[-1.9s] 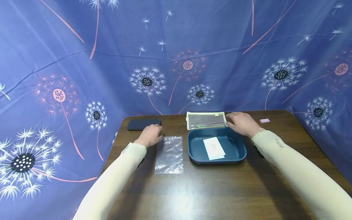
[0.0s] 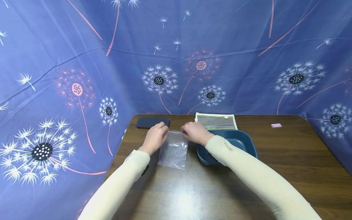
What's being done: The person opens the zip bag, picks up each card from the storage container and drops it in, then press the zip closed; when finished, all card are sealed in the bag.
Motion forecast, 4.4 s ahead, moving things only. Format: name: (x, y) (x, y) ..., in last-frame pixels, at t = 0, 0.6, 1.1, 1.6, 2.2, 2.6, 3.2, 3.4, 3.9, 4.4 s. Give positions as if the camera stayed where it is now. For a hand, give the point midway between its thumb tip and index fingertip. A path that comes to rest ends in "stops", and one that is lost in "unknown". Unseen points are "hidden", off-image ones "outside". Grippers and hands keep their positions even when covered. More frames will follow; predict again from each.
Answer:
clear plastic zip bag: (173, 150) (180, 137) (180, 137) (182, 140) (181, 138) (180, 134) (183, 136) (184, 135) (187, 137) (184, 138)
left hand: (171, 133) (176, 126) (170, 127) (182, 133) (181, 137) (184, 137) (186, 138) (186, 140) (182, 140) (175, 141)
right hand: (187, 134) (191, 131) (192, 135) (191, 137) (186, 139) (185, 136) (187, 136) (187, 137) (190, 138) (196, 138)

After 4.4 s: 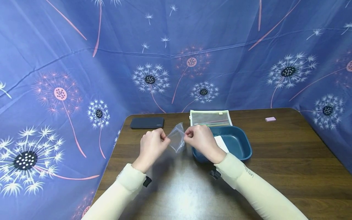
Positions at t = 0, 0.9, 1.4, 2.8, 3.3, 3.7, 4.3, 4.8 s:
clear plastic zip bag: (177, 138) (178, 139) (178, 141) (177, 140) (178, 141) (181, 139) (186, 136) (187, 136)
left hand: (168, 141) (169, 131) (173, 128) (162, 136) (167, 139) (175, 137) (180, 134) (181, 132)
right hand: (189, 137) (187, 138) (183, 136) (193, 138) (192, 139) (194, 136) (199, 132) (207, 131)

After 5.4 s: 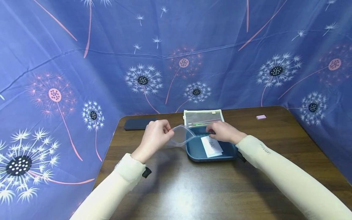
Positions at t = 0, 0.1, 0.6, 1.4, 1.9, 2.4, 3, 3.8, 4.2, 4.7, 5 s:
clear plastic zip bag: (179, 137) (179, 137) (179, 137) (177, 138) (177, 138) (176, 138) (173, 137) stops
white paper card with handwriting: (212, 145) (212, 145) (211, 146) (211, 146) (211, 147) (210, 148) (211, 146) (214, 142) (212, 138) (210, 133) (206, 127)
left hand: (173, 133) (173, 133) (172, 133) (169, 133) (168, 133) (168, 133) (164, 132) stops
right hand: (212, 135) (212, 136) (212, 139) (215, 146) (214, 146) (214, 146) (215, 143) (221, 134) (223, 134) (223, 129) (220, 122)

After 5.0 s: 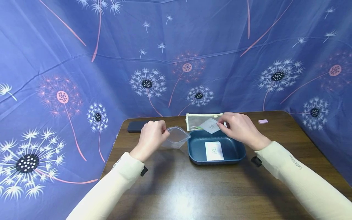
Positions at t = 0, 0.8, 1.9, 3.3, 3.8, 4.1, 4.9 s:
white paper card with handwriting: (211, 126) (188, 126) (177, 138) (175, 142) (173, 143) stops
right hand: (222, 125) (203, 125) (186, 136) (184, 130) (200, 128) (206, 131) (216, 143)

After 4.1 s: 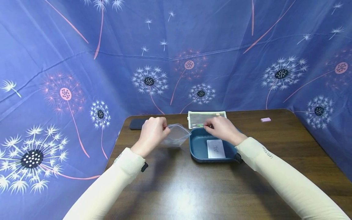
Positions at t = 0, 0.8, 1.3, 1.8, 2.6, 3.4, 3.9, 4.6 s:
white paper card with handwriting: (216, 149) (216, 149) (215, 148) (216, 147) (218, 144) (211, 137) (197, 118) (183, 125)
right hand: (208, 129) (218, 141) (219, 148) (219, 146) (224, 140) (220, 134) (210, 116) (194, 123)

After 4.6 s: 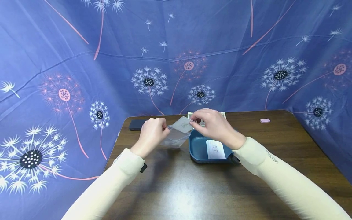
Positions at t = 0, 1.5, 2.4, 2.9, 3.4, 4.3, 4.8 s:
white paper card with handwriting: (183, 125) (176, 137) (175, 141) stops
right hand: (194, 123) (181, 134) (183, 133) (196, 130) (210, 133) (220, 143) (219, 147)

